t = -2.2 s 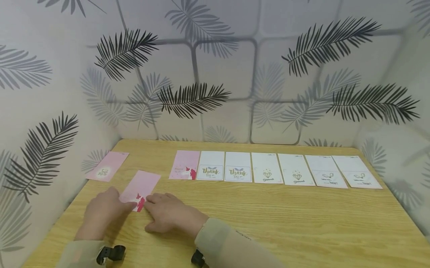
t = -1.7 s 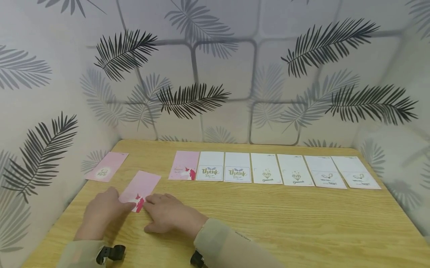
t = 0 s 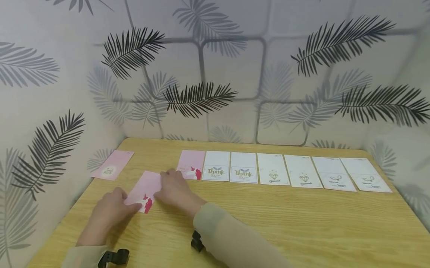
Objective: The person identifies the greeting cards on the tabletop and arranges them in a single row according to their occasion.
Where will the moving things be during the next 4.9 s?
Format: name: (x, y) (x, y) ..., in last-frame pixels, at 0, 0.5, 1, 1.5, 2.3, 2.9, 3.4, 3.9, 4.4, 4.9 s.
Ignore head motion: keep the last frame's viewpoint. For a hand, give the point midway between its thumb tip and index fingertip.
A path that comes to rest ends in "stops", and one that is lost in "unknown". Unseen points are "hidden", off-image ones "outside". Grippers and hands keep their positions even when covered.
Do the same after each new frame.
pink greeting card with red figure and butterfly: (144, 191) (145, 191) (144, 190) (144, 191) (144, 190) (143, 190) (142, 188) (148, 180) (153, 171) (156, 160)
left hand: (141, 198) (141, 198) (140, 197) (140, 198) (141, 197) (140, 196) (142, 191) (141, 183) (143, 176) (147, 165)
right hand: (165, 181) (168, 184) (165, 185) (159, 180) (164, 161) (164, 166) (156, 178) (164, 172) (171, 168) (168, 171)

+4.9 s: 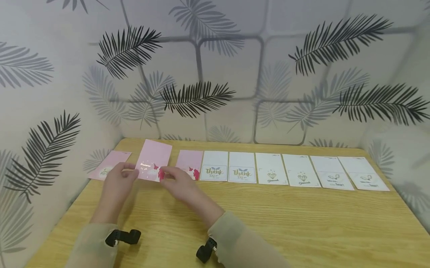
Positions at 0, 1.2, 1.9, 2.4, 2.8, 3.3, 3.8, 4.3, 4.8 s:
pink greeting card with red figure and butterfly: (153, 160) (162, 159) (162, 162) stops
left hand: (144, 165) (154, 164) (153, 168) (154, 169) (153, 170) (153, 169) (152, 169) (137, 163) (122, 162)
right hand: (166, 172) (169, 183) (170, 184) (169, 184) (169, 183) (169, 183) (167, 176) (163, 182) (155, 189)

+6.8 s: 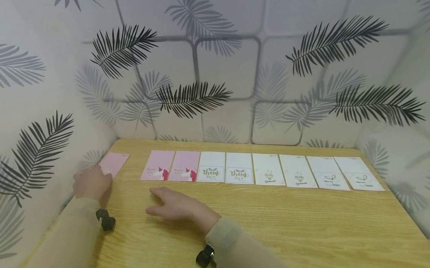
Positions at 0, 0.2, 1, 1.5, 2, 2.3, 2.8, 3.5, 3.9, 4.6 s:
pink greeting card with gold lettering in white circle: (110, 165) (111, 166) (110, 169) (113, 168) (124, 157) (128, 155) (134, 155) (130, 156) (127, 155) (128, 161)
left hand: (113, 171) (113, 171) (105, 168) (105, 165) (116, 157) (121, 154) (126, 154) (124, 161) (122, 160) (122, 165)
right hand: (155, 193) (154, 191) (151, 176) (152, 173) (152, 168) (152, 163) (156, 160) (151, 162) (147, 168) (143, 177)

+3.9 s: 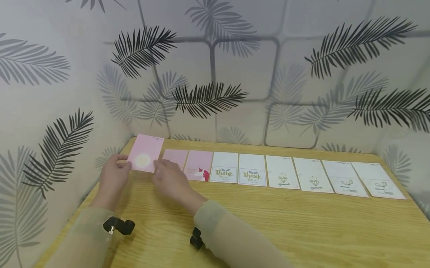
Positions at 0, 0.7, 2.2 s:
pink greeting card with gold lettering in white circle: (145, 153) (145, 159) (147, 162)
left hand: (137, 157) (136, 163) (138, 167)
right hand: (161, 166) (157, 175) (155, 181)

